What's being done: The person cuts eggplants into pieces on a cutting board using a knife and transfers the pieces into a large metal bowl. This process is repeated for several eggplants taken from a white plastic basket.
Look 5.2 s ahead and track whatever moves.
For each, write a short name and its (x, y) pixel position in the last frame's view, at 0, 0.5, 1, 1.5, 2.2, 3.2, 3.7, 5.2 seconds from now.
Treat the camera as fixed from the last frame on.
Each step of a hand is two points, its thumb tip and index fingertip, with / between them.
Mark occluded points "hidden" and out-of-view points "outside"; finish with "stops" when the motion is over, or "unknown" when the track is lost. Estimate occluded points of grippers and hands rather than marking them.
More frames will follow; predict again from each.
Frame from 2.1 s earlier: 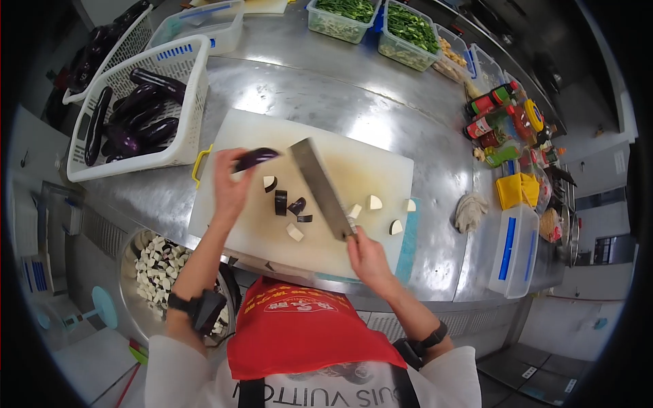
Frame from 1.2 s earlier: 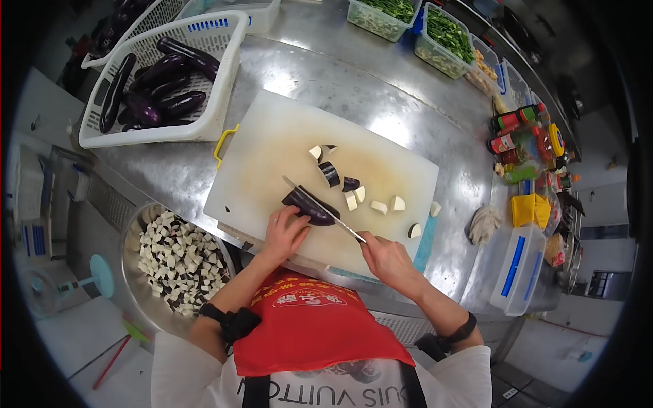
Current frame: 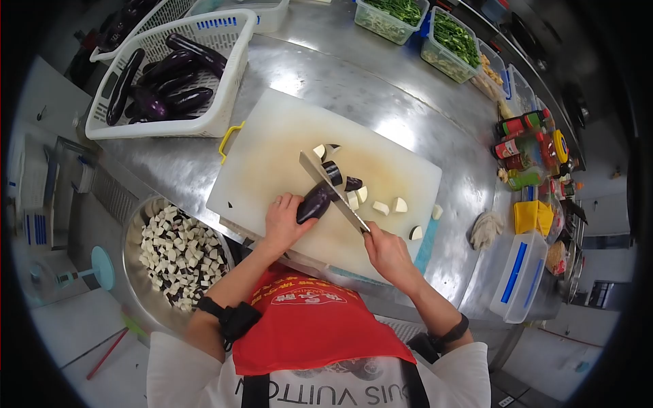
cleaver with wooden handle: (330, 189) (314, 193) (301, 194) (297, 198) (328, 211) (454, 287) (441, 265) (343, 215)
bunch of eggplant chunks: (343, 182) (343, 182) (343, 182) (343, 182) (343, 182) (343, 182) (343, 182) (325, 179)
left hand: (313, 220)/(302, 201) (299, 233)/(296, 217) (298, 232)/(295, 218) (291, 233)/(289, 222) (276, 189)/(272, 174) (434, 218)/(444, 219) (407, 221)/(413, 220) (334, 230)/(330, 188)
right hand: (365, 236)/(367, 229) (353, 237)/(353, 229) (338, 236)/(339, 227) (334, 238)/(335, 230) (365, 253)/(363, 230) (432, 320)/(435, 315) (424, 300)/(427, 296) (347, 250)/(346, 245)

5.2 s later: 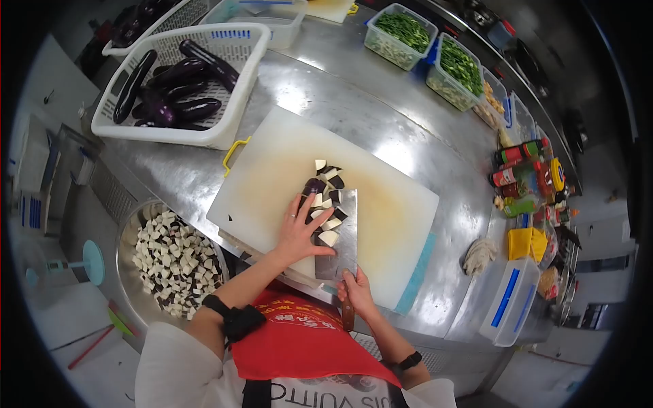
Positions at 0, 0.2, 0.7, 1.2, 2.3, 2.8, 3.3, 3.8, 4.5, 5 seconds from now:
cleaver with wooden handle: (341, 237) (336, 231) (289, 228) (185, 261) (324, 201) (231, 228) (314, 205) (315, 206) (416, 218) (364, 224)
bunch of eggplant chunks: (325, 201) (322, 199) (281, 204) (162, 263) hidden hidden hidden hidden hidden hidden
few leftover eggplant chunks: hidden hidden (325, 173) (325, 173) (308, 186) (168, 259) hidden hidden hidden hidden
long purple eggplant: (159, 107) (159, 107) (159, 107) (159, 107) (159, 107) (159, 107) (160, 105) (132, 101) (328, 206) (336, 204)
left hand: (331, 251)/(330, 210) (336, 233)/(326, 206) (296, 232)/(268, 203) (148, 266)/(142, 268) (327, 203)/(318, 172) (172, 259)/(165, 253) (174, 105)/(169, 92) (125, 99)/(132, 92) (303, 234)/(308, 203) (316, 238)/(307, 209)
right hand: (342, 270)/(341, 266) (339, 265)/(339, 264) (302, 261)/(302, 259) (215, 276)/(216, 275) (337, 235)/(335, 237) (266, 251)/(264, 253) (332, 244)/(331, 248) (333, 243)/(333, 245) (406, 254)/(407, 254) (390, 273)/(391, 266)

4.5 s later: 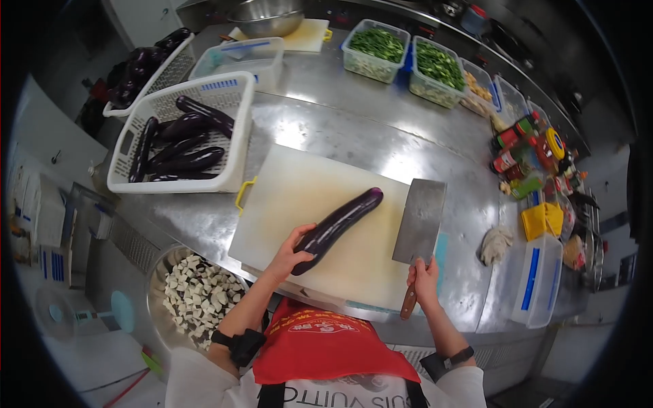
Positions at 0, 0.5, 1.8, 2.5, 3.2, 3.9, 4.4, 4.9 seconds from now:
cleaver with wooden handle: (419, 222) (368, 237) (343, 231) (325, 229) (363, 234) (326, 226) (365, 215) (348, 230)
long purple eggplant: (336, 226) (345, 224) (330, 242) stops
left hand: (314, 255)/(316, 227) (329, 258)/(316, 233) (323, 249)/(319, 239) (323, 250)/(319, 239) (331, 242)/(329, 231) (324, 247)/(320, 237) (325, 250)/(334, 230) (327, 258)/(322, 239)
right hand: (417, 258)/(418, 258) (401, 277)/(400, 271) (377, 264)/(379, 260) (355, 262)/(357, 257) (389, 272)/(392, 266) (355, 262)/(358, 257) (385, 262)/(387, 257) (377, 265)/(375, 255)

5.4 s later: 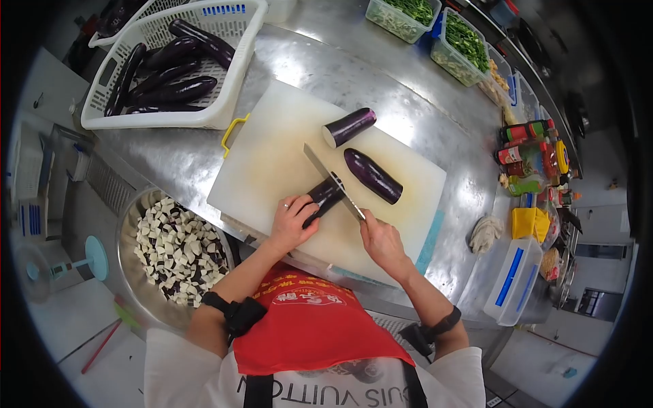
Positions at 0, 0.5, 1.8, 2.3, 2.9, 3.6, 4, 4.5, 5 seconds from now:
cleaver with wooden handle: (333, 183) (326, 185) (298, 204) (289, 218) (374, 191) (412, 213) (423, 219) (374, 225) (357, 214)
long purple eggplant: (321, 200) (315, 204) (309, 206) (310, 206) (319, 192) (287, 159) stops
halved eggplant piece: (373, 175) (373, 175) (373, 175) (373, 175) (373, 175) (373, 175) (376, 183) (358, 223) (355, 223)
left hand: (315, 220)/(315, 208) (308, 224)/(309, 210) (290, 238)/(288, 228) (288, 240)/(280, 233) (333, 223)/(342, 197) (322, 185)/(327, 178) (369, 195)/(381, 174) (338, 237)/(345, 229) (342, 234)/(348, 226)
right hand: (364, 224)/(362, 215) (359, 228)/(359, 216) (340, 248)/(338, 239) (335, 258)/(333, 247) (392, 243)/(393, 237) (414, 261)/(414, 258) (421, 267)/(422, 264) (405, 268)/(405, 257) (387, 256)/(389, 248)

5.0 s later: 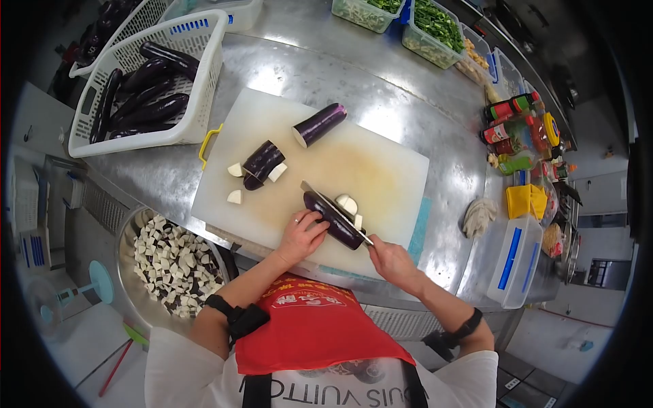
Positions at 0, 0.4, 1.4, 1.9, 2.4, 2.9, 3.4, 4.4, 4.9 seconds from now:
cleaver with wooden handle: (335, 211) (356, 204) (333, 201) (325, 210) (310, 222) (300, 233) (292, 234) (349, 220) (276, 220)
halved eggplant piece: (333, 220) (337, 219) (318, 216) (310, 220) (311, 217) (310, 216) (308, 216) (323, 196) (266, 196)
left hand: (322, 233)/(327, 224) (327, 234)/(332, 219) (308, 241)/(307, 227) (301, 245)/(300, 232) (299, 247)/(294, 236) (292, 251)/(288, 245) (292, 252)/(281, 247) (334, 241)/(327, 195) (282, 223)/(261, 202)
right hand: (370, 250)/(371, 242) (393, 253)/(392, 245) (367, 243)/(367, 235) (364, 251)/(363, 242) (354, 261)/(352, 251) (344, 265)/(341, 254) (340, 265)/(335, 254) (354, 256)/(353, 255) (297, 257)/(297, 256)

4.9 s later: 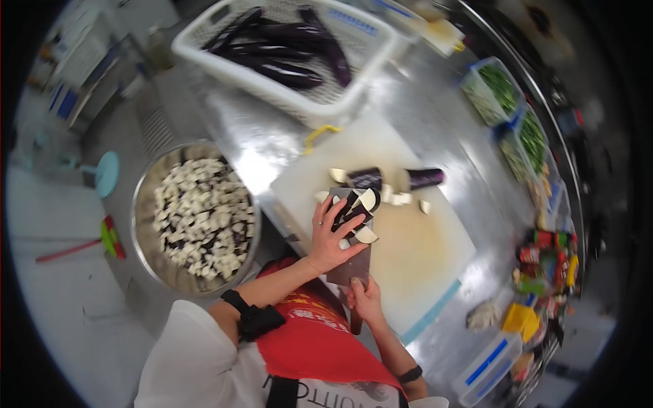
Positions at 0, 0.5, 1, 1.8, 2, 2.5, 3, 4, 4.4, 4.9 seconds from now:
cleaver with wooden handle: (350, 238) (233, 223) (407, 238) (379, 230) (365, 225) (296, 211) (270, 201) (430, 259) (437, 265) (387, 236)
long purple eggplant: (363, 180) (363, 180) (363, 180) (352, 202) (356, 201) (282, 192) hidden hidden hidden hidden
eggplant stem-end piece: (422, 178) (422, 178) (422, 178) (422, 178) (422, 178) (422, 178) (422, 178) (422, 161) (387, 220) (364, 233)
halved eggplant piece: (352, 212) (199, 220) hidden hidden hidden hidden hidden hidden hidden hidden
left hand: (361, 244)/(361, 219) (186, 225)/(180, 222) (359, 195)/(357, 161) (355, 224)/(365, 179) (369, 226)/(365, 183) (293, 208)/(266, 176) (158, 214)/(159, 212) (414, 170)/(416, 152) (378, 215)/(401, 211) (360, 245)/(365, 231)
right hand: (351, 278)/(350, 276) (263, 253)/(264, 250) (396, 280)/(393, 281) (379, 266)/(377, 264) (368, 260)/(366, 259) (311, 249)/(309, 250) (303, 243)/(303, 240) (414, 296)/(409, 297) (421, 302)/(417, 301) (401, 280)/(403, 274)

